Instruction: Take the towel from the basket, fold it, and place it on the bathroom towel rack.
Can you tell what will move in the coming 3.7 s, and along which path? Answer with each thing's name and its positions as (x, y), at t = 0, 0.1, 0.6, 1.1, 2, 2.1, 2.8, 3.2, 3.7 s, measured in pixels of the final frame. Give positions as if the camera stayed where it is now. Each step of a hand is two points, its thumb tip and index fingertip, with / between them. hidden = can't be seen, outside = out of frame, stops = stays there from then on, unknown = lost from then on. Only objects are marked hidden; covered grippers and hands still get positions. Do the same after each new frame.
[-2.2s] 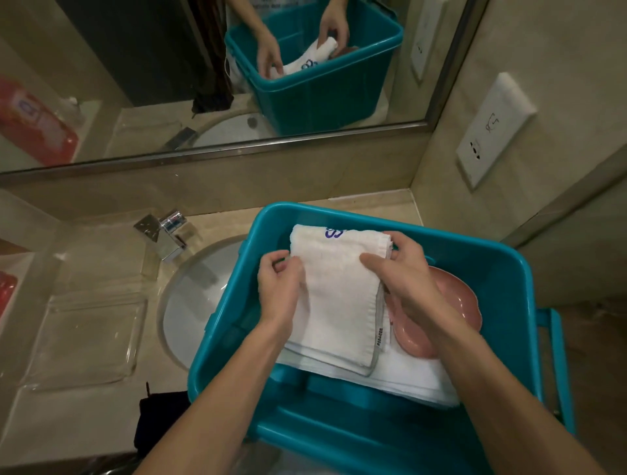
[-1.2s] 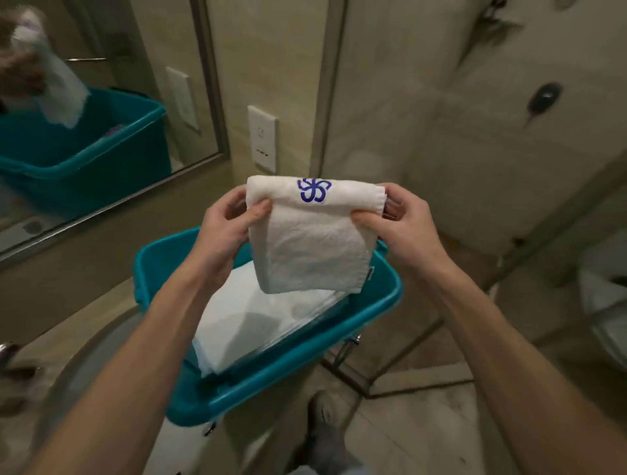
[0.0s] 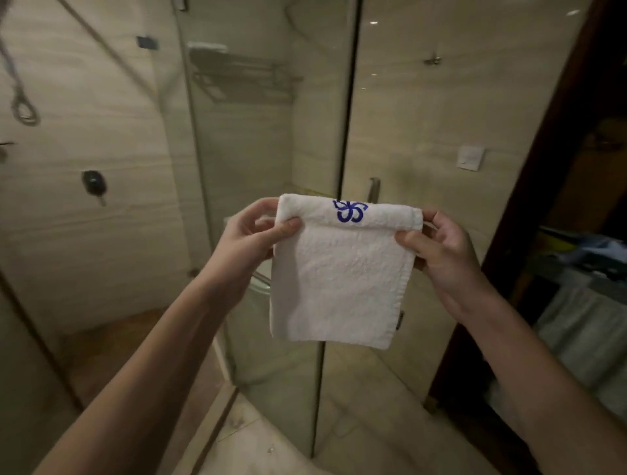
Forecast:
small white towel with blue logo: (343, 271) (375, 270) (430, 235) (421, 183) (346, 135) (337, 132) (269, 110) (248, 87) (226, 50)
left hand: (299, 223)/(298, 212) (337, 223)/(336, 216) (418, 196)/(415, 192) (404, 159)/(404, 153) (330, 117)/(330, 114) (320, 113)/(320, 113) (248, 94)/(249, 96) (231, 66)/(230, 66) (213, 26)/(210, 27)
right hand: (397, 235)/(401, 218) (427, 233)/(429, 219) (470, 218)/(461, 221) (448, 173)/(443, 169) (359, 118)/(356, 115) (348, 115)/(346, 111) (279, 93)/(278, 90) (260, 70)/(260, 67) (241, 35)/(240, 33)

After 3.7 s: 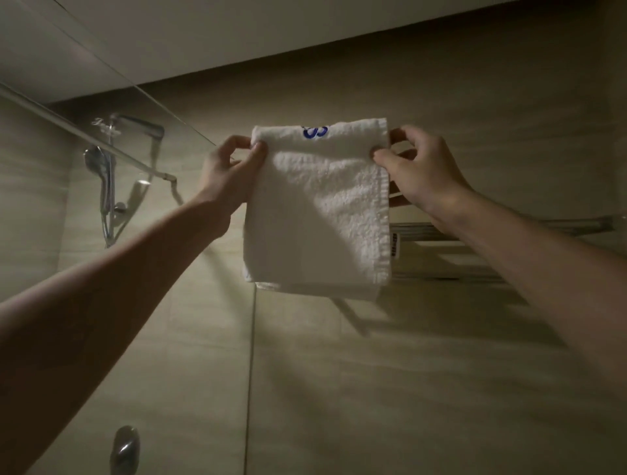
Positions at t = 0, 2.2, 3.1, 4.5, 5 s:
small white towel with blue logo: (318, 208) (333, 202) (327, 206) hidden hidden
left hand: (264, 139)/(264, 147) (310, 194)/(311, 200) (303, 188)/(312, 194) unknown
right hand: (374, 146)/(376, 142) (348, 197)/(350, 198) (345, 189)/(348, 195) unknown

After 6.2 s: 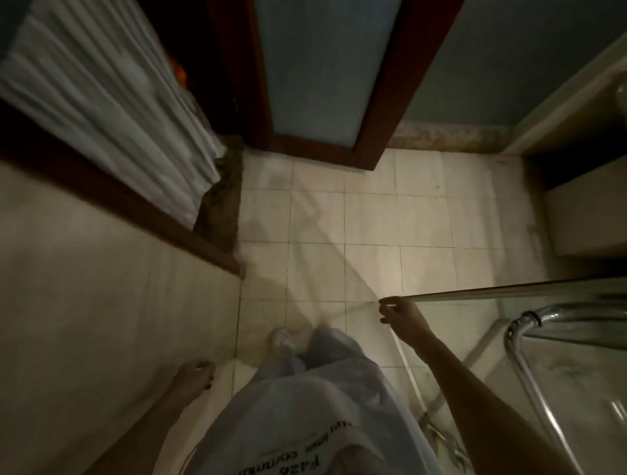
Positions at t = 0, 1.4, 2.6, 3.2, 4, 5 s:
left hand: (212, 366)/(213, 371) (422, 104)/(418, 109) outside outside outside outside
right hand: (382, 308)/(378, 304) (529, 196)/(525, 196) outside outside outside outside

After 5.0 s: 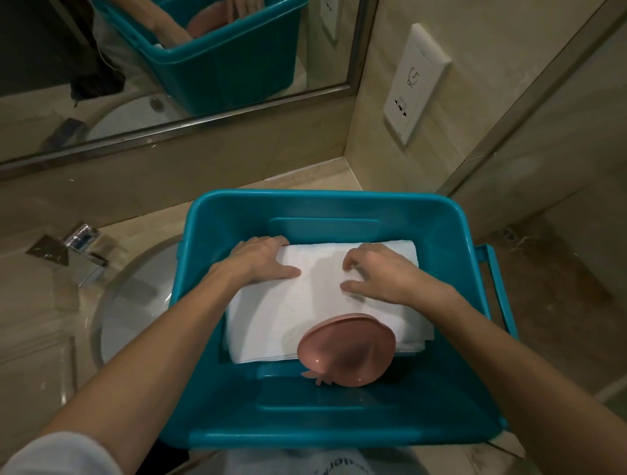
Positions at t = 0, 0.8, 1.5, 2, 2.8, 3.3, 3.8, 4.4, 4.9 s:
large plain white towel: (323, 297) (329, 302) (333, 303) (330, 222) (340, 168) hidden hidden hidden hidden
left hand: (299, 270)/(290, 244) (279, 284)/(272, 251) (254, 291)/(256, 262) (201, 199)/(204, 162) (85, 9)/outside unknown
right hand: (339, 286)/(344, 270) (349, 278)/(365, 257) (410, 280)/(399, 256) (455, 202)/(450, 163) (606, 135)/outside unknown

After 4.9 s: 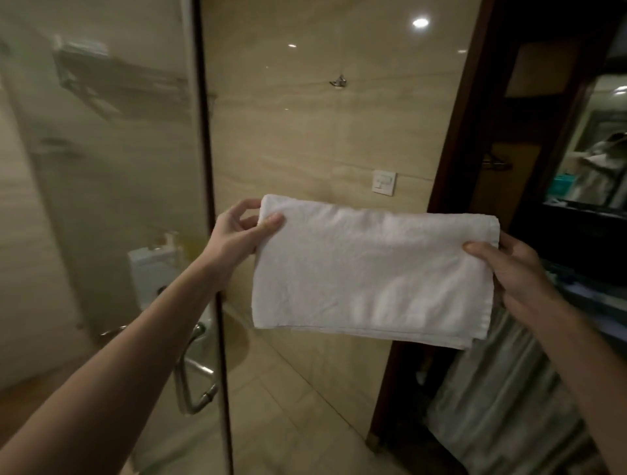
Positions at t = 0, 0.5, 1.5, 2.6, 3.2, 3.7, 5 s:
large plain white towel: (374, 271) (374, 213) (269, 167) (186, 97) (168, 62) (155, 61) (157, 65)
left hand: (281, 219)/(273, 213) (313, 177)/(306, 178) (228, 149)/(216, 149) (141, 71)/(134, 66) (130, 32)/(121, 26) (122, 35)/(112, 31) (177, 80)/(179, 77)
right hand: (462, 243)/(468, 230) (431, 187)/(437, 178) (298, 152)/(299, 147) (213, 84)/(213, 82) (193, 54)/(194, 52) (181, 55)/(183, 59) (181, 67)/(177, 62)

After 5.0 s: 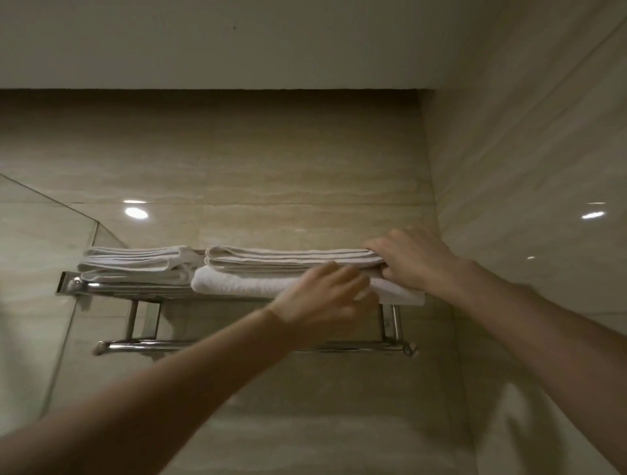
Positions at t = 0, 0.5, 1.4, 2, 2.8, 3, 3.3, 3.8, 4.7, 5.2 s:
large plain white towel: (299, 271) (296, 272) (303, 270) (296, 271) (313, 274) (313, 274) hidden hidden hidden hidden
left hand: (359, 305)/(368, 294) (364, 284)/(371, 279) (281, 280)/(292, 244) (256, 272)/(267, 251) (238, 467)/(247, 427) outside unknown
right hand: (376, 262)/(366, 253) (372, 247)/(366, 244) (382, 262)/(366, 257) (373, 271)/(345, 256) (329, 419)/(332, 419) outside unknown

